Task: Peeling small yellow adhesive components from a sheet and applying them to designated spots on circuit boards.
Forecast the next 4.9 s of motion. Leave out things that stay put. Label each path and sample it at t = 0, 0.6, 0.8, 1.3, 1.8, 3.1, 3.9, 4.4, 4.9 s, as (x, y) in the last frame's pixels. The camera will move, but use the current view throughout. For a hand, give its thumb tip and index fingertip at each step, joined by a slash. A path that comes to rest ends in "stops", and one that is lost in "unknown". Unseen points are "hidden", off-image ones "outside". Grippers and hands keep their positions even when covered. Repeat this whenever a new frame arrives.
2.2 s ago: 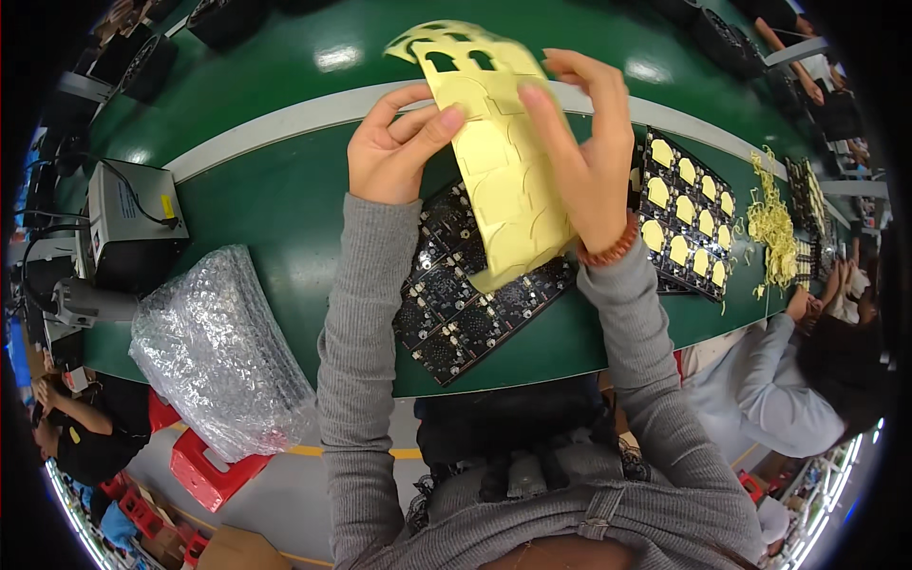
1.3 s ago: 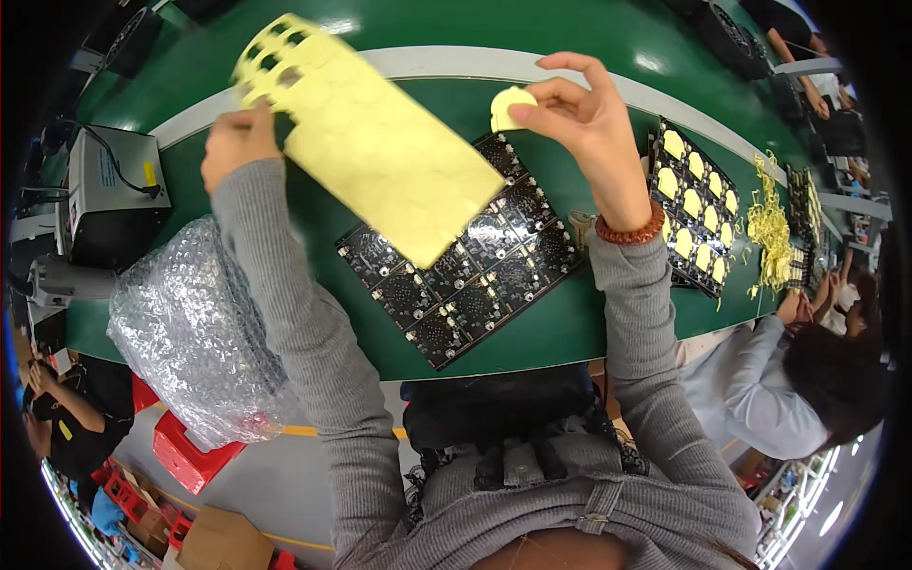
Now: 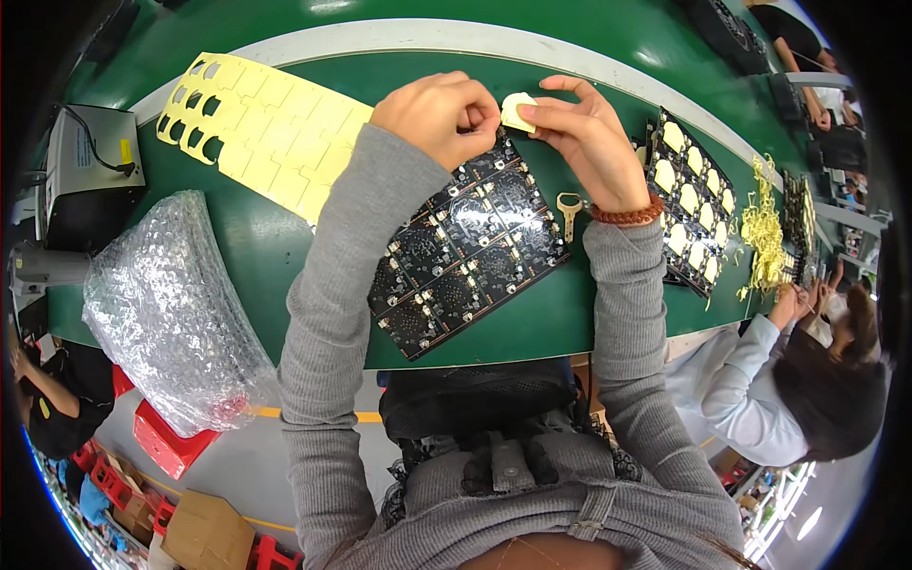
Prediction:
yellow die-cut sticker sheet: (274, 134) (274, 134) (274, 134) (274, 134) (274, 134) (345, 110) (400, 84) (398, 98) (392, 112)
small yellow sticker: (519, 111) (496, 122) (481, 136) (479, 138) (481, 139) hidden hidden hidden hidden
left hand: (488, 124)/(484, 112) (394, 71)/(368, 79) (415, 52)/(386, 57) (458, 101)/(440, 102) (465, 107)/(444, 104) (292, 62)/(220, 56) (358, 34)/(363, 24) (346, 9)/(365, 7) (332, 46)/(331, 47)
right hand: (525, 107)/(540, 82) (499, 123)/(532, 77) (487, 136)/(514, 85) (485, 137)/(511, 87) (485, 136)/(515, 85) (392, 78)/(420, 38) (429, 5)/(422, 17) (442, 5)/outside (395, 38)/outside

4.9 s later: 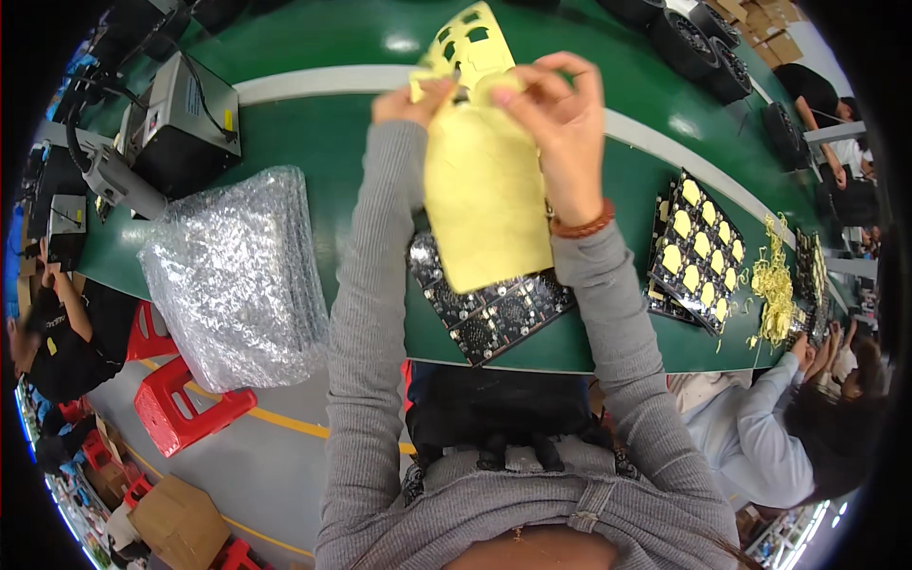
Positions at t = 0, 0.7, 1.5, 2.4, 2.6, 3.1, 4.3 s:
yellow die-cut sticker sheet: (482, 150) (424, 194) (424, 194) (420, 178) (424, 132) (500, 167) (519, 203)
small yellow sticker: (497, 91) (570, 225) hidden (561, 224) (561, 224) hidden hidden
left hand: (447, 85)/(441, 85) (555, 201)/(531, 191) (559, 200)/(534, 191) (398, 112)/(354, 91) (398, 75)/(352, 55) (502, 102)/(473, 70) (533, 107)/(515, 100)
right hand: (515, 93)/(552, 61) (565, 225)/(582, 192) unknown

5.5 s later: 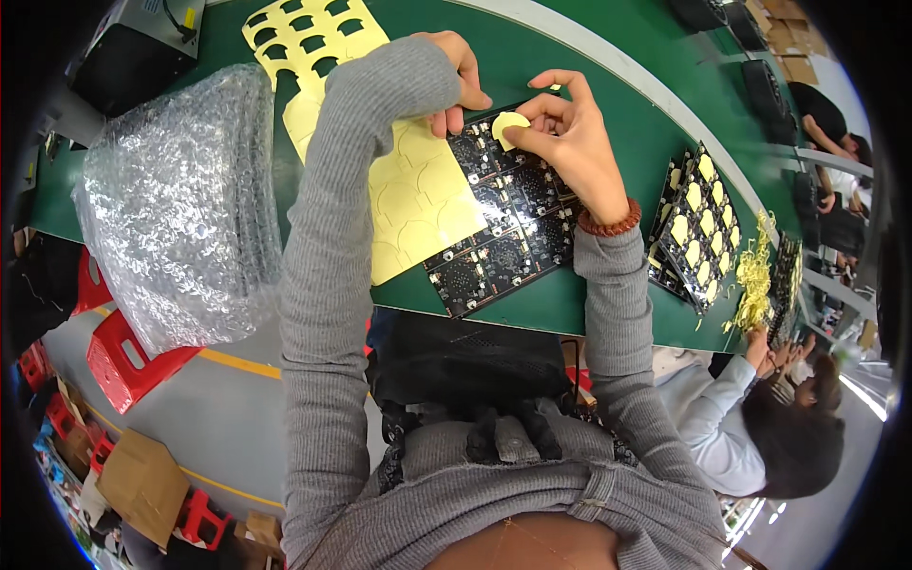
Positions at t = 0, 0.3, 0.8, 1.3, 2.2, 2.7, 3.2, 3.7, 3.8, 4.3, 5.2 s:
yellow die-cut sticker sheet: (373, 142) (373, 142) (373, 142) (373, 142) (372, 113) (458, 68) (532, 99) (531, 137) (531, 144) (537, 152) (516, 164)
small yellow sticker: hidden hidden hidden hidden hidden hidden (593, 50) (581, 84) (584, 97) (600, 102) (597, 100)
left hand: (484, 112)/(460, 105) (491, 117)/(463, 111) (487, 116)/(465, 110) (489, 117)/(464, 115) (410, 6)/(387, 8) outside (545, 34)/(518, 19) (566, 95)/(536, 62) (571, 104)/(546, 68) (589, 86)/(570, 60) (564, 83)/(538, 77)
right hand: (511, 133)/(534, 88) (512, 130)/(537, 85) (510, 132)/(536, 85) (510, 134)/(536, 91) (509, 172)/(518, 133) (532, 114)/(534, 82) (592, 103)/(567, 83) (614, 100)/(586, 93) (632, 97)/(606, 93) (600, 100)/(583, 97) (601, 115)/(651, 88)

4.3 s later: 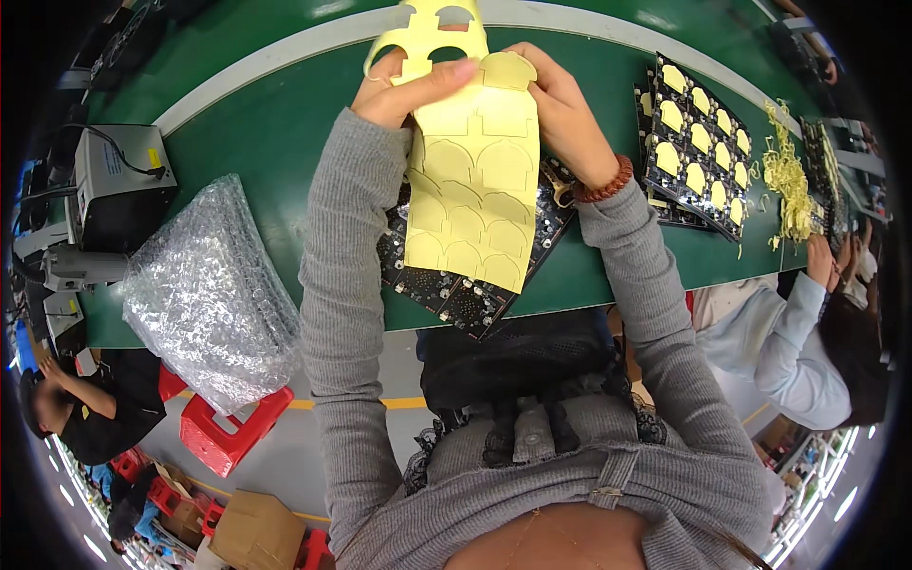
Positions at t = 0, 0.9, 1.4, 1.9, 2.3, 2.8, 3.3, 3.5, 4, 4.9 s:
yellow die-cut sticker sheet: (475, 145) (475, 160) (313, 173) (324, 75) (324, 75) (324, 75) (324, 75) (324, 75) (324, 75) (377, 61)
black circuit board panel: (477, 232) (477, 232) (477, 232) (485, 155) (487, 137) stops
small yellow sticker: (482, 104) (482, 104) (482, 104) (500, 78) (539, 58) stops
small yellow sticker: (507, 70) (496, 71) (434, 155) (512, 56) (531, 108) (519, 107) stops
left hand: (472, 65)/(461, 44) (466, 70)/(454, 71) (230, 97)/(184, 110) (477, 110)/(449, 75) (470, 97)/(464, 57) (488, 83)/(480, 61) (485, 82)/(478, 61) (485, 81)/(479, 60) (497, 87)/(481, 62) (340, 54)/(259, 56)
right hand: (503, 68)/(491, 72) (504, 85)/(542, 30) (447, 146)/(459, 96) (514, 64)/(544, 35) (531, 111)/(555, 74) (521, 107)/(551, 77) (521, 108)/(550, 79) (522, 108)/(550, 78) (521, 120)/(535, 100) (537, 107)/(532, 91)

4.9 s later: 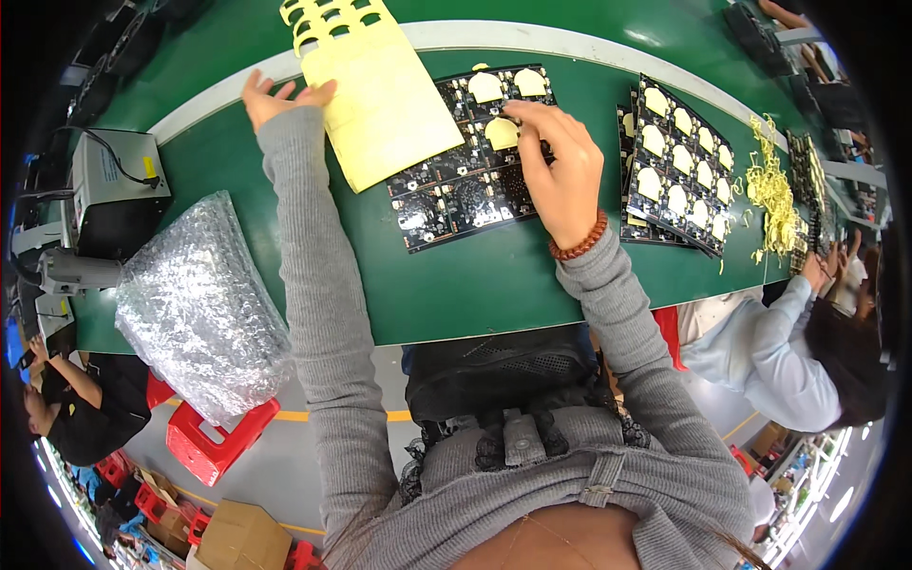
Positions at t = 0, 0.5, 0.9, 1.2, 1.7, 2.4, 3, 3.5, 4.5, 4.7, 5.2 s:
yellow die-cut sticker sheet: (370, 78) (431, 88) (471, 94) (471, 115) (473, 135) (351, 183) (351, 183) (351, 183) (351, 183) (351, 183) (344, 160)
small yellow sticker: hidden hidden hidden (433, 53) (468, 72) (571, 193) (538, 199) (529, 201) (529, 201) (531, 201) (520, 200)
left hand: (335, 71)/(256, 69) (396, 61)/(357, 45) (418, 49)/(425, 39) (424, 53)/(438, 44) (443, 50)/(459, 61) (391, 136)/(361, 82) (500, 234)/(493, 198) (496, 233)/(490, 198) (496, 233)/(491, 197) (497, 233)/(489, 198) (338, 211)/(263, 196)
right hand: (522, 130)/(518, 114) (469, 89)/(484, 63) (515, 42)/(494, 35) (497, 63)/(487, 65) (469, 85)/(507, 45) (558, 198)/(593, 165) (540, 203)/(561, 159) (534, 200)/(555, 154) (526, 203)/(540, 168) (531, 208)/(544, 176) (528, 228)/(529, 193)

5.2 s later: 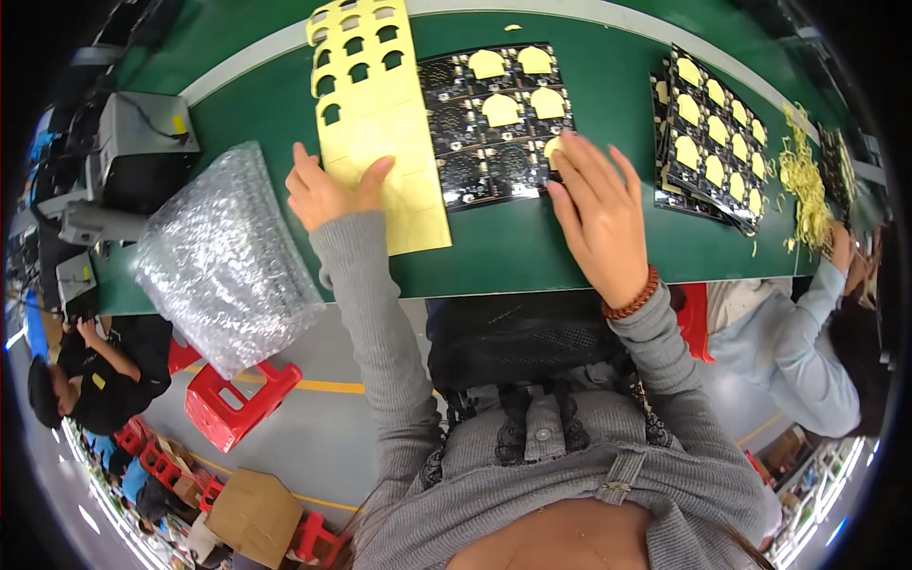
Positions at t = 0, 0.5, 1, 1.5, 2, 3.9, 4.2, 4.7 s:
yellow die-cut sticker sheet: (376, 117) (422, 133) (454, 149) (459, 156) (445, 163) (335, 187) stops
small yellow sticker: hidden hidden hidden (422, 160) (430, 190) (536, 146) (535, 142) (530, 139)
left hand: (369, 166)/(293, 150) (390, 170)/(343, 152) (410, 161)/(383, 137) (384, 154)/(389, 142) (372, 168)/(381, 163) unknown
right hand: (563, 185)/(564, 149) (449, 128)/(472, 78) (490, 114)/(504, 81) (462, 159)/(490, 107) (450, 184)/(495, 136) (542, 136)/(571, 103) (542, 144)/(554, 117) (554, 157)/(538, 116)

